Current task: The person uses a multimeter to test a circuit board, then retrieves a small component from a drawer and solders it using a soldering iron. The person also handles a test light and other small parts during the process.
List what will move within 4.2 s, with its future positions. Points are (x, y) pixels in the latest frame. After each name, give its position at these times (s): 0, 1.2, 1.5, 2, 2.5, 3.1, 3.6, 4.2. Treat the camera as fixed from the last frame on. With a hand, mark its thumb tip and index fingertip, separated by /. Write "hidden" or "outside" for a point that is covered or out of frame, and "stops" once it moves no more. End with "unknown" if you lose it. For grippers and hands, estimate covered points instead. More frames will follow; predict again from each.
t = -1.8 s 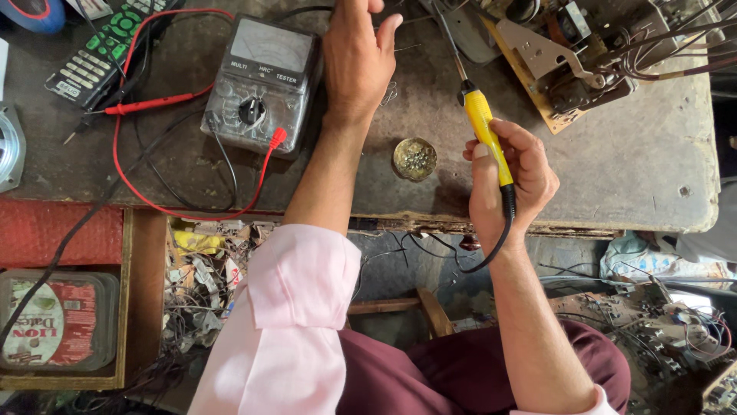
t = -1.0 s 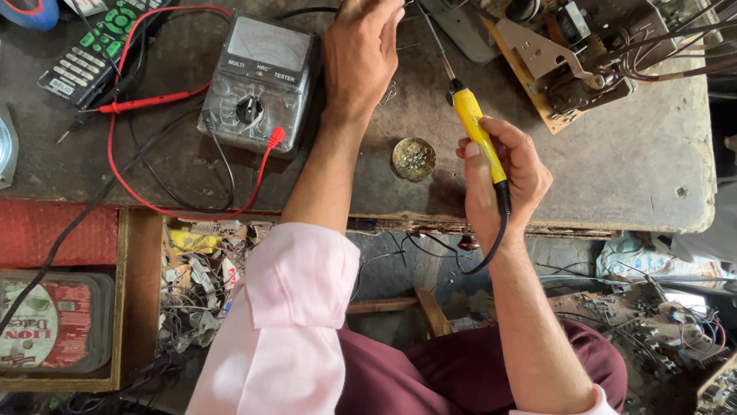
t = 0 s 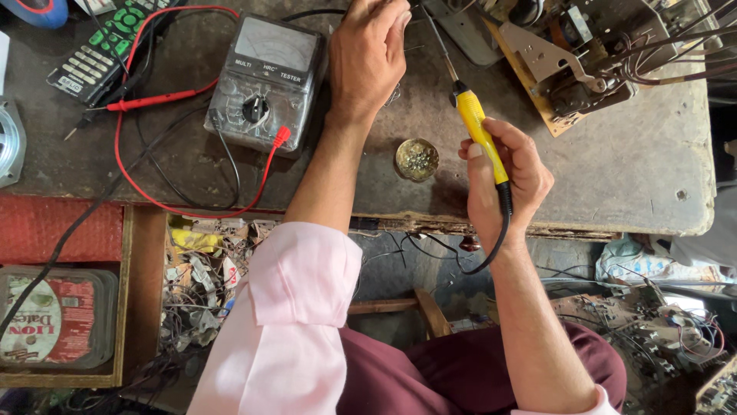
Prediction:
yellow soldering iron: (472, 114) (470, 113) (467, 112) (466, 113) (467, 114) (465, 114) (483, 116) (625, 334)
left hand: (407, 13)/(403, 3) (405, 12)/(401, 5) (402, 12)/(401, 5) (403, 13)/(401, 4) (403, 12)/(401, 3) (402, 13)/(401, 4) (397, 12)/outside (466, 292)/(469, 261)
right hand: (480, 147)/(489, 125) (477, 145)/(484, 125) (475, 145)/(482, 125) (475, 146)/(481, 125) (475, 146)/(482, 126) (472, 145)/(480, 125) (489, 146)/(499, 129) (600, 386)/(620, 361)

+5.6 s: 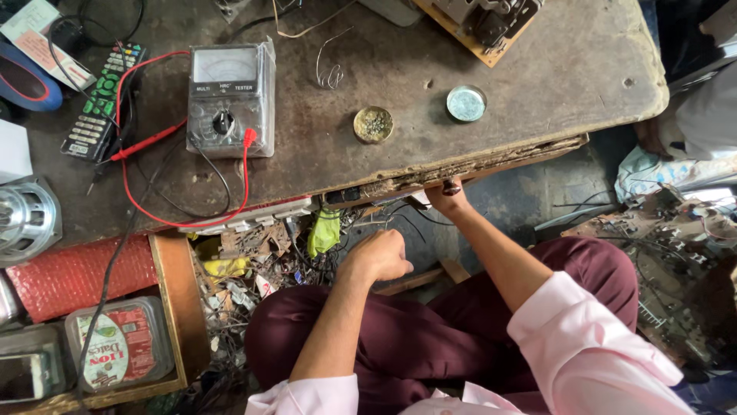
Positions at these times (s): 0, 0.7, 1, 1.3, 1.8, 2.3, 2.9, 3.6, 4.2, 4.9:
wooden tool drawer with knob: (447, 174) (429, 151) (429, 151) (429, 151) (443, 173) (447, 177) (459, 208) stops
left hand: (405, 268)/(400, 261) (398, 280)/(387, 265) (398, 285)/(383, 273) (399, 293)/(380, 282) (382, 231)/(376, 225) (385, 229)/(374, 219) (390, 249)/(380, 245) (391, 232)/(388, 223) (390, 224)/(383, 222) (427, 217)/(412, 186)
right hand: (431, 177)/(431, 179) (415, 267)/(422, 256) (447, 273)/(454, 261) (446, 289)/(452, 274) (469, 222)/(469, 190) (463, 222)/(471, 195) (514, 230)/(512, 215) (471, 232)/(458, 216) (458, 228)/(440, 223) (480, 174)/(479, 170)

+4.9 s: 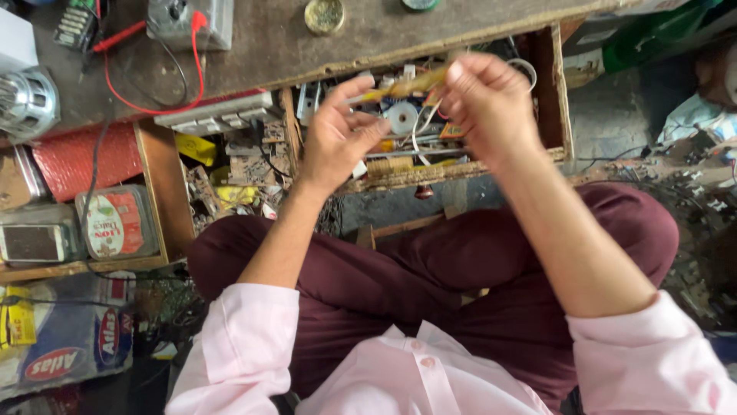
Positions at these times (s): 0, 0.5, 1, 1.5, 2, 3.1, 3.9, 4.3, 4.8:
yellow test light screwdriver: (405, 85) (373, 98) (381, 102) (363, 87) (382, 63) (371, 71) (411, 77) (409, 89) (398, 94)
small metal end cap: hidden hidden hidden hidden hidden hidden (407, 55) (389, 77) hidden
left hand: (383, 119)/(372, 85) (380, 97)/(384, 89) (379, 101)/(373, 90) (370, 88)/(365, 73) (394, 60)/(387, 49) (364, 49)/(372, 56) (382, 94)/(389, 53) (391, 82)/(390, 69) (372, 89)/(367, 83)
right hand: (453, 71)/(452, 65) (424, 100)/(417, 98) (421, 98)/(415, 98) (411, 101)/(407, 112) (423, 94)/(415, 101) (404, 101)/(409, 83) (419, 94)/(407, 69) (411, 106)/(406, 82) (413, 111)/(407, 86)

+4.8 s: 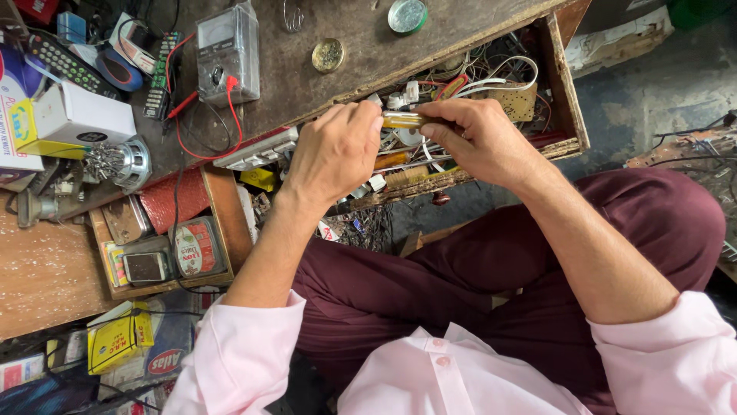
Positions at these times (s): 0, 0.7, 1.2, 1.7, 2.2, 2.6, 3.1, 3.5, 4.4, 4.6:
yellow test light screwdriver: (405, 120) (405, 132) (410, 110) (413, 100) (415, 105) (418, 103) (419, 100) (424, 88) (419, 90) (418, 90)
left hand: (377, 120)/(373, 116) (385, 123)/(372, 130) (379, 84)/(379, 102) (380, 90)/(385, 85) (383, 92)/(386, 92) (380, 90)/(385, 84) (380, 88)/(384, 81) (384, 81)/(388, 67) (383, 74)/(387, 75) (378, 72)/(383, 72)
right hand: (423, 132)/(417, 110) (415, 141)/(408, 116) (424, 120)/(426, 97) (431, 108)/(418, 87) (431, 116)/(426, 110) (441, 101)/(429, 118) (440, 108)/(433, 103) (439, 102)/(447, 87) (439, 101)/(429, 90) (441, 104)/(436, 86)

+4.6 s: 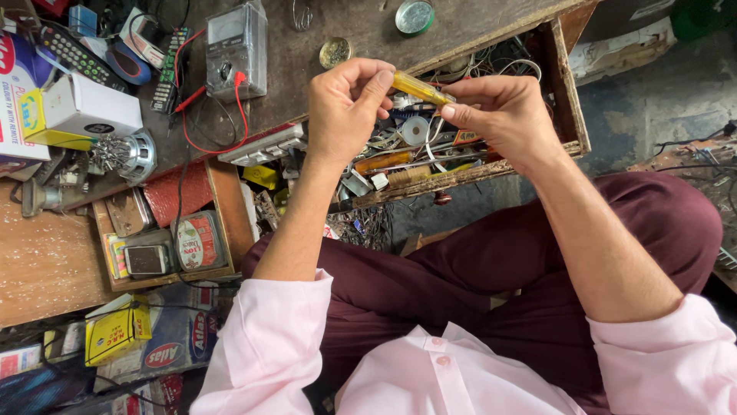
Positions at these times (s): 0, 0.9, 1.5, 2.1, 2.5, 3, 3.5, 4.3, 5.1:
yellow test light screwdriver: (426, 91) (432, 84) (431, 85) (427, 91) (427, 86) (431, 87) (430, 88) (434, 84) (446, 76)
small metal end cap: (391, 77) (394, 74) (392, 74) (392, 75) (390, 74) (393, 78) (391, 80) (366, 79) (362, 113)
left hand: (387, 72)/(392, 72) (392, 75)/(398, 62) (391, 73)/(396, 64) (392, 69)/(396, 65) (389, 69)/(394, 65) (392, 74)/(396, 65) (392, 78)/(395, 71) (366, 75)/(373, 70) (342, 89)/(367, 87)
right hand: (448, 104)/(444, 88) (465, 75)/(460, 83) (461, 80)/(456, 77) (458, 82)/(443, 92) (459, 85)/(453, 80) (469, 72)/(454, 88) (460, 88)/(454, 81) (468, 80)/(457, 79) (463, 92)/(456, 74)

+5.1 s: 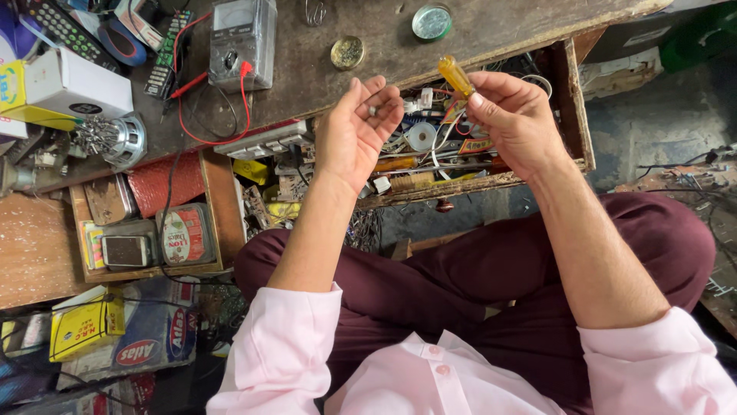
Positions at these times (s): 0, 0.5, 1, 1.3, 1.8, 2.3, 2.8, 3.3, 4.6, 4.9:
yellow test light screwdriver: (459, 81) (447, 93) (442, 98) (442, 93) (445, 90) (470, 109) (505, 145) (449, 103) stops
small metal end cap: (372, 111) (363, 109) (361, 109) (359, 107) (335, 102) (322, 112) (328, 115) (324, 114) (340, 114) (343, 112)
small metal spring: hidden hidden hidden hidden (392, 80) (380, 86) (385, 89) (383, 85) (398, 97) (401, 97)
left hand: (355, 84)/(379, 85) (409, 95)/(405, 70) (405, 94)/(406, 83) (400, 89)/(400, 82) (376, 81)/(376, 74) (363, 86)/(363, 79) (367, 90)/(368, 83) (366, 87)/(367, 80) (386, 93)/(388, 88) (389, 93)/(390, 87)
right hand: (474, 98)/(469, 80) (466, 107)/(462, 89) (463, 109)/(475, 67) (463, 107)/(469, 80) (467, 104)/(471, 82) (484, 120)/(490, 88) (503, 144)/(508, 118) (475, 125)/(477, 101) (479, 110)/(476, 96) (479, 109)/(475, 96)

